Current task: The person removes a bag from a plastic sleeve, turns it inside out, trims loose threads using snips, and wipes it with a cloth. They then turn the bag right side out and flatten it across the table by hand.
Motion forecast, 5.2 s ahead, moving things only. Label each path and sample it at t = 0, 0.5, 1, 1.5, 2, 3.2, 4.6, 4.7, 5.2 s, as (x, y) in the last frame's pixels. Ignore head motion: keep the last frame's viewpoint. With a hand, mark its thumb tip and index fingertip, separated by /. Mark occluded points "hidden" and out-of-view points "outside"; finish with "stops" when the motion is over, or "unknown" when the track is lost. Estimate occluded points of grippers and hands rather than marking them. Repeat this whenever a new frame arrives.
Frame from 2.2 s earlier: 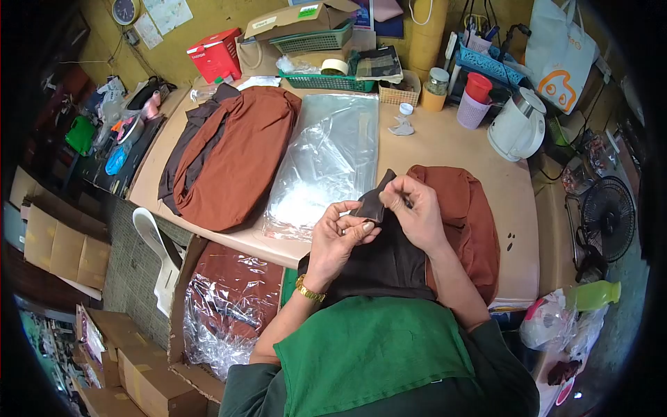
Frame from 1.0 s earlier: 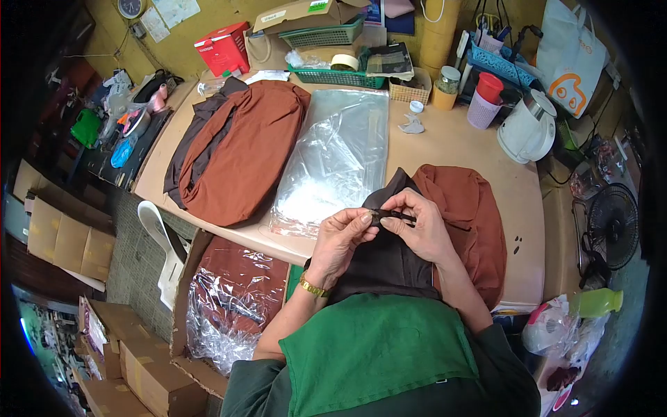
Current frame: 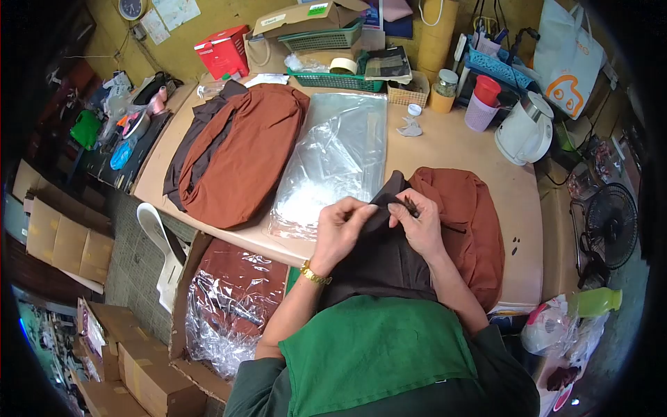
rust-brown fabric bag with dark lining: (419, 245) (419, 246) (410, 229) (434, 215) (432, 212) (436, 209) (441, 205) (441, 207) (448, 206)
black thread snips: (411, 206) (413, 207) (410, 205) (407, 204) (404, 203) (404, 177) (412, 189) (413, 193) (420, 193)
left hand: (369, 210)/(369, 209) (369, 205)/(363, 181) (330, 214)/(325, 223) (330, 199)/(310, 187) (345, 220)/(344, 230) (368, 224)/(360, 238) (320, 217)/(323, 227) (307, 206)/(314, 215) (348, 225)/(347, 237)
right hand: (388, 202)/(390, 210) (392, 201)/(396, 210) (421, 208)/(416, 192) (451, 187)/(441, 172) (398, 205)/(402, 192) (397, 179)/(405, 170) (402, 181)/(405, 173) (405, 186)/(408, 177) (409, 187)/(414, 183)

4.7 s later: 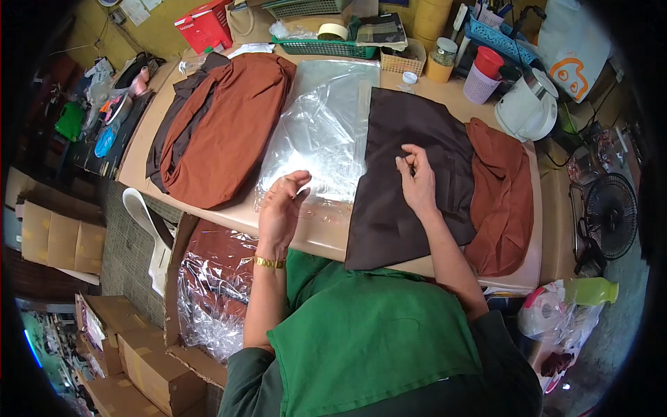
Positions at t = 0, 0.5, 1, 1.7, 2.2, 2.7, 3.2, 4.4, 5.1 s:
left hand: (292, 181)/(300, 190) (339, 200)/(338, 213) (384, 179)/(368, 161) (380, 201)/(370, 196) (380, 204)/(373, 199) (383, 203)/(374, 201) (382, 203)/(372, 204) (388, 211)/(378, 212) (385, 209)/(372, 212)
right hand: (400, 158)/(404, 148) (405, 159)/(410, 155) (392, 175)/(399, 169) stops

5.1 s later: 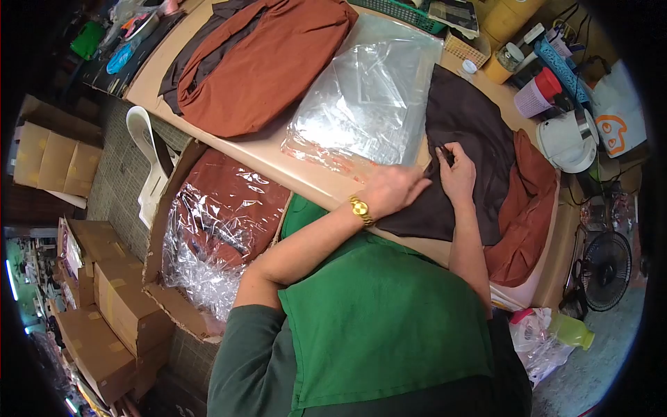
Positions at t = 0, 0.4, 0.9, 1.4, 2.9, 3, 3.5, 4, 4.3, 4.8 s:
rust-brown fabric bag with dark lining: (479, 175) (482, 168) (491, 173) (496, 171) (503, 175) (502, 174) (507, 171) (506, 173) (483, 178) (494, 187)
black thread snips: (447, 155) (447, 154) (444, 167) (439, 185) (439, 181) (439, 181) (428, 175) (416, 182) (454, 172) (490, 164)
left hand: (427, 187)/(413, 185) (396, 169)/(387, 158) (398, 202)/(391, 203) (412, 200)/(409, 179) (403, 180)/(411, 172) (403, 172)/(410, 169) (397, 165)/(404, 170) (402, 176)/(406, 186) (348, 157)/(354, 181) (460, 210)/(436, 216)
right hand: (439, 151)/(445, 149) (441, 147)/(446, 148) (414, 173)/(414, 170) (424, 173)/(430, 175) (423, 174)/(432, 174) (425, 174)/(432, 171) (433, 186)/(439, 172) (425, 192)/(430, 177) (465, 159)/(480, 146) (477, 157)/(474, 160)

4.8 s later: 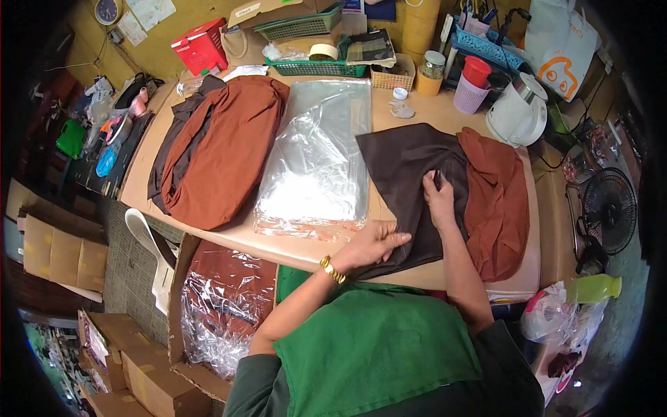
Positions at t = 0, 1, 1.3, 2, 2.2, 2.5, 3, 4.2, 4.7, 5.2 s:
rust-brown fabric bag with dark lining: (443, 200) (444, 188) (425, 212) (414, 223) (413, 220) (418, 223) (415, 201) (434, 211) (389, 159) (352, 201)
black thread snips: (438, 179) (425, 177) (407, 172) (364, 161) (397, 117) (391, 123) stops
left hand: (410, 237)/(391, 249) (297, 324)/(308, 314) (311, 236)/(297, 210) (358, 289)/(365, 259) (306, 264)/(297, 263) (343, 270)/(340, 261) (286, 240)/(289, 241) (317, 221)/(318, 207) (236, 185)/(227, 167) (372, 218)/(355, 211)
right hand: (423, 179)/(421, 183) (418, 177)/(421, 175) (378, 235)/(378, 231) (355, 166)/(361, 159) (380, 126)/(385, 126) (355, 144)/(366, 128) (417, 90)/(422, 90) (380, 153)/(383, 141) (546, 140)/(540, 116) (450, 233)/(454, 222)

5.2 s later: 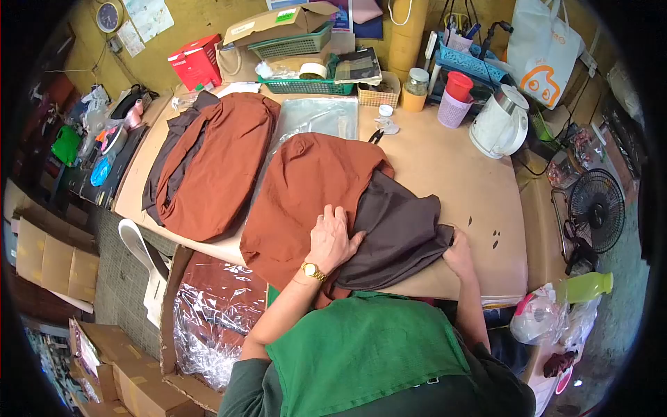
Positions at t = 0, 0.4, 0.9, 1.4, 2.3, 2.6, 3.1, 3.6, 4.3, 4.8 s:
rust-brown fabric bag with dark lining: (339, 214) (344, 213) (353, 183) (357, 170) (294, 219) (337, 195) (379, 202) (369, 232) (359, 212) (360, 212)
left hand: (358, 229)/(342, 223) (353, 210)/(346, 217) (407, 268)/(411, 259) (328, 215)/(319, 206) (317, 206)/(313, 194) (329, 202)/(322, 186) (339, 246)/(339, 221) (347, 248)/(348, 229) (371, 236)/(370, 226) (386, 250)/(387, 235)
right hand: (435, 242)/(438, 231) (409, 251)/(404, 230) (351, 176)/(357, 152) (406, 135)/(414, 113) (361, 251)/(357, 234) (370, 277)/(360, 277) (400, 214)/(408, 186) (407, 235)/(409, 217) (367, 265)/(369, 258) (373, 264)/(372, 250)

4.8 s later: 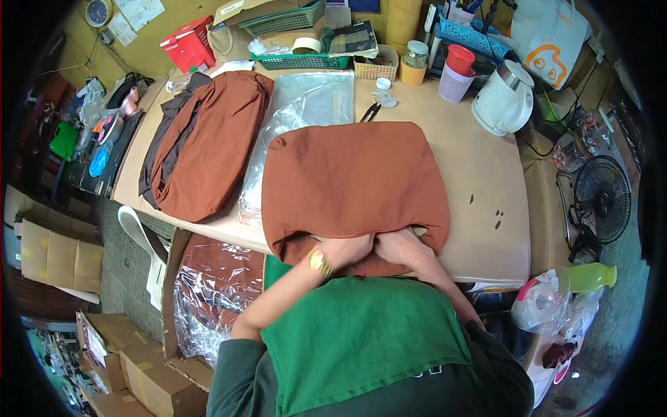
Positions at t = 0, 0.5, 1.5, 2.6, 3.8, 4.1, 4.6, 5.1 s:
rust-brown fabric bag with dark lining: (354, 188) (361, 176) (365, 171) (367, 163) (369, 174) (369, 192) (364, 194) (375, 173)
left hand: (381, 227)/(382, 211) (347, 242)/(344, 215) (332, 241)/(331, 221) (344, 230)/(338, 233) (305, 243)/(296, 242) (276, 196)/(257, 168) (300, 172)/(296, 157) (286, 127)/(283, 119)
right hand: (369, 242)/(368, 227) (387, 214)/(379, 197) (431, 193)/(429, 180) (347, 241)/(351, 232) (460, 178)/(462, 183) (466, 170)/(475, 163) (427, 142)/(429, 143) (475, 124)/(478, 120)

